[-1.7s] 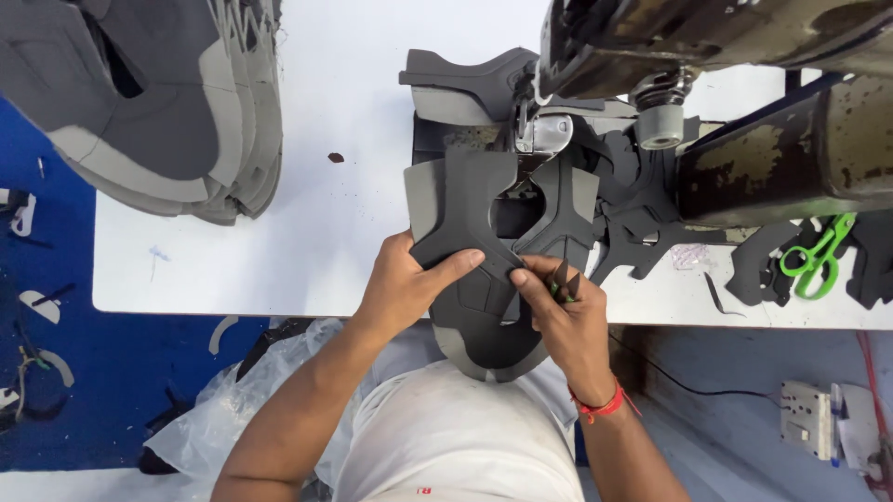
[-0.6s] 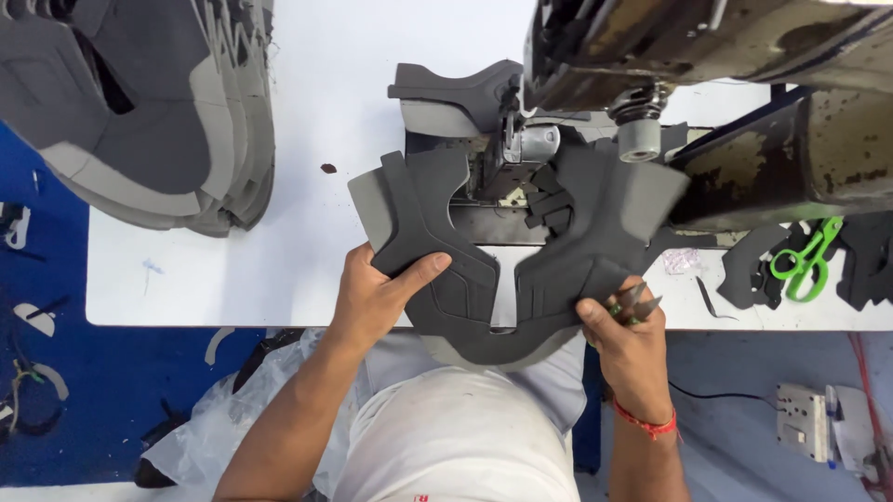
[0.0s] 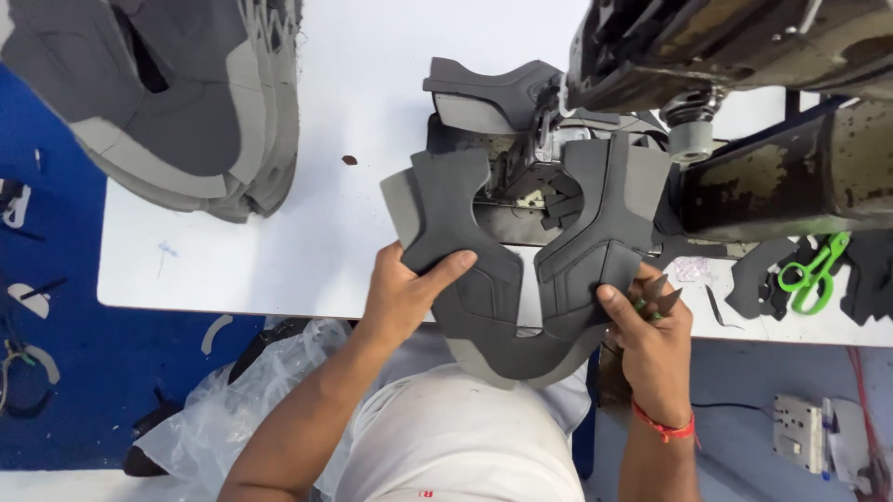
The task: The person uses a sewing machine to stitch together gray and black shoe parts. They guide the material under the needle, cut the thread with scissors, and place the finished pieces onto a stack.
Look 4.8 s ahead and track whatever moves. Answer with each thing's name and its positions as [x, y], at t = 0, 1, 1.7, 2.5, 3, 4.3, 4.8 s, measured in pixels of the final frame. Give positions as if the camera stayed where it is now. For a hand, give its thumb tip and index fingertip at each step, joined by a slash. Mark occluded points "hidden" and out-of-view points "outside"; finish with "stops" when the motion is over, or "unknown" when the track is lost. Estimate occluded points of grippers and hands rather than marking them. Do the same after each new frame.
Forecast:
gray and black shoe upper: [516, 300] [482, 293] [445, 277] [445, 277] [454, 277] [503, 276] [513, 282]
green-handled thread snips: [653, 300] [607, 312] [572, 276] [567, 264] [570, 268] [628, 285] [638, 290]
left hand: [468, 257]/[463, 245] [422, 243]/[419, 227] [367, 241]/[367, 223] [365, 238]/[366, 221] [377, 242]/[362, 246] [435, 253]/[432, 244] [454, 255]/[449, 246]
right hand: [603, 288]/[611, 261] [557, 295]/[565, 306] [520, 263]/[538, 280] [517, 258]/[542, 281] [520, 260]/[526, 256] [577, 276]/[599, 293] [585, 278]/[596, 271]

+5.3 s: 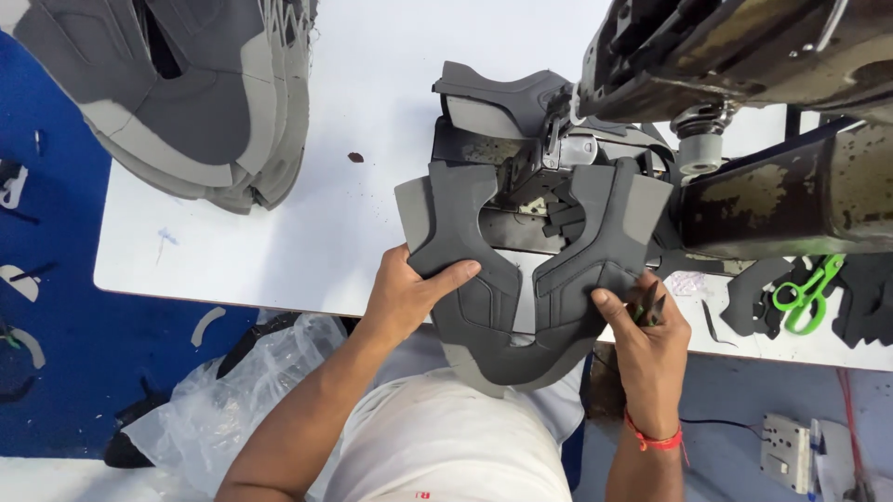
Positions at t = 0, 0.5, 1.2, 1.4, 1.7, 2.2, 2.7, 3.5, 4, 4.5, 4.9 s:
gray and black shoe upper: [523, 293] [499, 296] [523, 297] [529, 292] [528, 292] [525, 294] [524, 298] [540, 298] [545, 291] [540, 273] [538, 262]
green-handled thread snips: [649, 307] [587, 314] [605, 308] [611, 308] [609, 307] [598, 304] [622, 305] [623, 340] [626, 339] [622, 320] [620, 308]
left hand: [474, 269]/[466, 259] [482, 278]/[478, 264] [500, 270]/[495, 281] [483, 247]/[477, 273] [491, 251]/[483, 274] [509, 270]/[503, 263] [502, 273]/[496, 270] [537, 251]/[535, 223] [538, 241]/[524, 239] [539, 208]/[529, 198] [543, 183]/[529, 178]
right hand: [603, 291]/[623, 275] [553, 300]/[544, 279] [554, 304]/[556, 285] [562, 303]/[563, 285] [558, 304]/[559, 285] [559, 298]/[552, 285] [583, 292]/[566, 282] [569, 319]/[581, 307] [574, 324]/[583, 311] [569, 306]/[577, 294] [568, 295]/[576, 285]

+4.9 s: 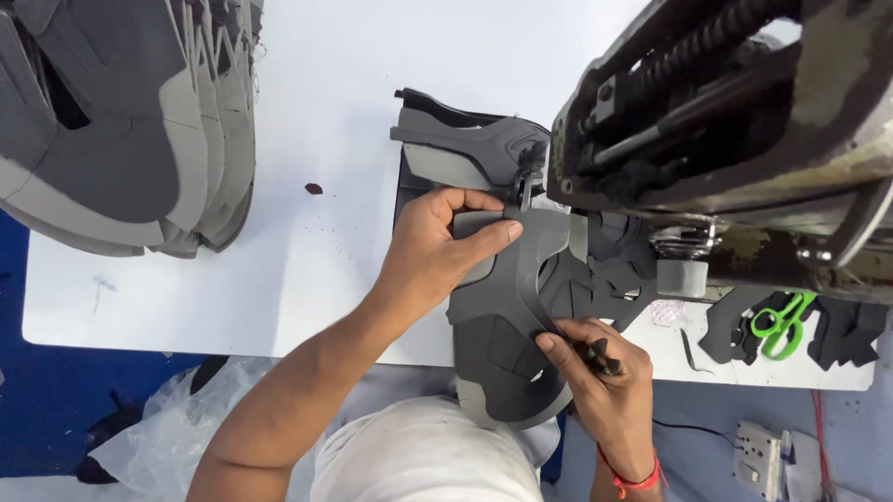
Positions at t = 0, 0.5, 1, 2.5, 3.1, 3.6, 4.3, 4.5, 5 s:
gray and black shoe upper: [509, 310] [512, 306] [513, 299] [462, 280] [462, 277] [450, 252] [496, 256] [512, 258] [529, 248]
green-handled thread snips: [599, 358] [600, 342] [607, 319] [582, 257] [590, 278] [585, 246] [566, 353] [581, 355] [663, 323]
left hand: [514, 229]/[500, 215] [516, 219]/[501, 190] [496, 252]/[466, 252] [519, 232]/[492, 188] [518, 240]/[498, 183] [513, 212]/[508, 138] [513, 193]/[540, 138] [508, 199]/[531, 138] [519, 197]/[495, 149]
right hand: [543, 342]/[552, 329] [545, 331]/[550, 321] [554, 309]/[556, 299] [531, 245]/[520, 247] [532, 261]/[549, 238] [532, 223]/[548, 220] [530, 324]/[528, 332] [543, 320]/[550, 320] [609, 294]/[627, 269]

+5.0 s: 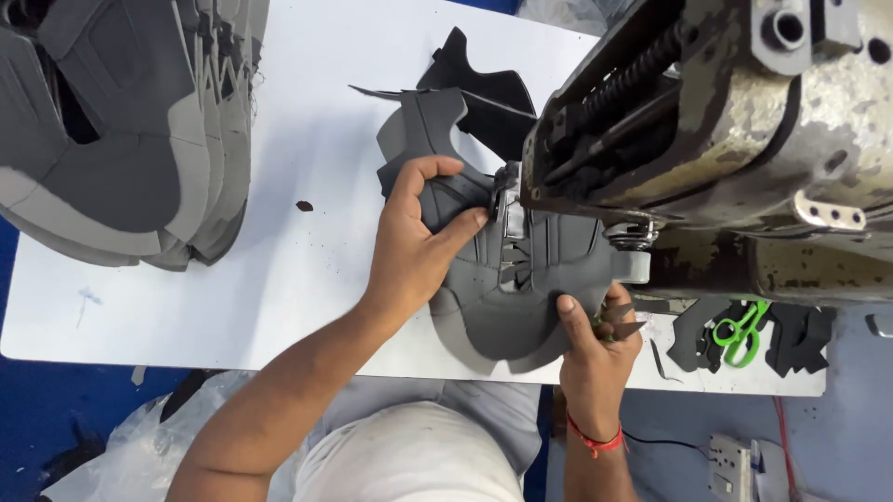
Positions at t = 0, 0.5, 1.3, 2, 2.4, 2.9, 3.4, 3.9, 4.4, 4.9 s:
gray and black shoe upper: [495, 258] [499, 244] [485, 238] [460, 200] [460, 200] [473, 257] [473, 258] [480, 245] [480, 223] [491, 225]
gray and black shoe upper: [477, 95] [477, 95] [476, 56] [170, 48] [199, 68] hidden hidden hidden hidden hidden
green-handled thread snips: [614, 323] [610, 325] [608, 309] [437, 243] [400, 240] [529, 356] [563, 304] [572, 278] [586, 248] [577, 266]
left hand: [484, 211]/[462, 172] [479, 201]/[452, 161] [435, 69]/[428, 86] [291, 116]/[196, 74] [313, 83]/outside [453, 269]/[459, 232] [462, 302]/[461, 216] [471, 285]/[465, 201] [477, 234]/[473, 153] [486, 267]/[505, 147]
right hand: [567, 299]/[583, 278] [557, 306]/[574, 280] [558, 297]/[569, 270] [392, 248]/[443, 222] [348, 224]/[398, 226] [484, 350]/[501, 288] [520, 285]/[542, 241] [532, 261]/[546, 233] [548, 237]/[548, 226] [546, 239]/[542, 234]

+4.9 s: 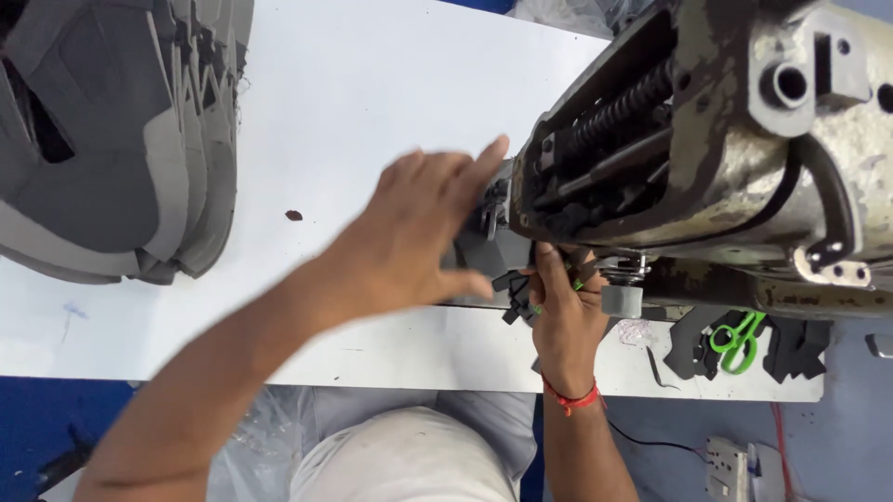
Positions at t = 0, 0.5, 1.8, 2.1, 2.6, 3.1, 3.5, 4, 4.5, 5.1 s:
gray and black shoe upper: [488, 237] [451, 224] [478, 165] [440, 172] [442, 181] stops
gray and black shoe upper: [63, 160] [63, 160] [63, 160] [63, 160] [63, 160] [63, 160] [63, 160] [31, 122] outside [491, 357]
green-handled thread snips: [580, 276] [581, 273] [569, 282] [573, 338] [644, 309] [574, 358] [556, 371] [546, 380] [433, 402] [629, 404]
black Y-shaped overlay piece: hidden hidden hidden hidden [589, 332] [554, 312] [462, 361] [471, 373] [361, 396] [600, 378]
left hand: [483, 282]/[502, 156] [485, 299]/[467, 286] [474, 205]/[470, 230] [450, 215]/[454, 231] [476, 295]/[474, 304] [471, 331]/[472, 324] [216, 212]/[217, 191] [4, 113]/outside outside [425, 365]/[438, 349]
right hand: [548, 247]/[543, 242] [546, 249]/[541, 241] [535, 265]/[540, 239] [549, 318]/[553, 306] [604, 298]/[604, 288] [536, 347]/[550, 322] [511, 361]/[514, 359] [513, 379]/[503, 368] [394, 413]/[388, 396] [585, 384]/[591, 395]

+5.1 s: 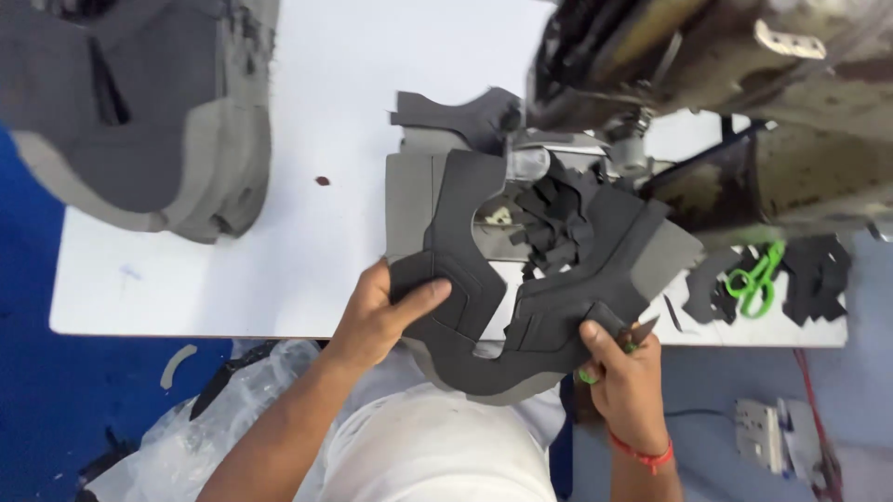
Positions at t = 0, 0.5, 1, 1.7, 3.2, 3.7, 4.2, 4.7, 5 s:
gray and black shoe upper: [502, 300] [495, 292] [486, 300] [478, 299] [484, 306] [490, 300] [500, 296] [488, 299] [486, 301]
green-handled thread snips: [631, 339] [708, 375] [563, 316] [558, 303] [559, 301] [575, 294] [652, 297] [559, 297] [553, 298]
black Y-shaped overlay piece: [603, 318] [660, 277] [482, 261] [448, 234] [462, 245] [449, 239] [438, 239] stops
left hand: [444, 293]/[456, 282] [481, 282]/[469, 246] [487, 297]/[470, 252] [435, 261]/[433, 254] [470, 277]/[466, 264] [463, 276]/[456, 267] [455, 272]/[449, 259] stops
right hand: [589, 325]/[596, 335] [681, 334]/[697, 321] [515, 301]/[521, 280] [524, 291]/[511, 274] [513, 297]/[512, 282] [543, 284]/[526, 277] [625, 277]/[605, 268] [523, 293]/[511, 277] [515, 293]/[502, 278]

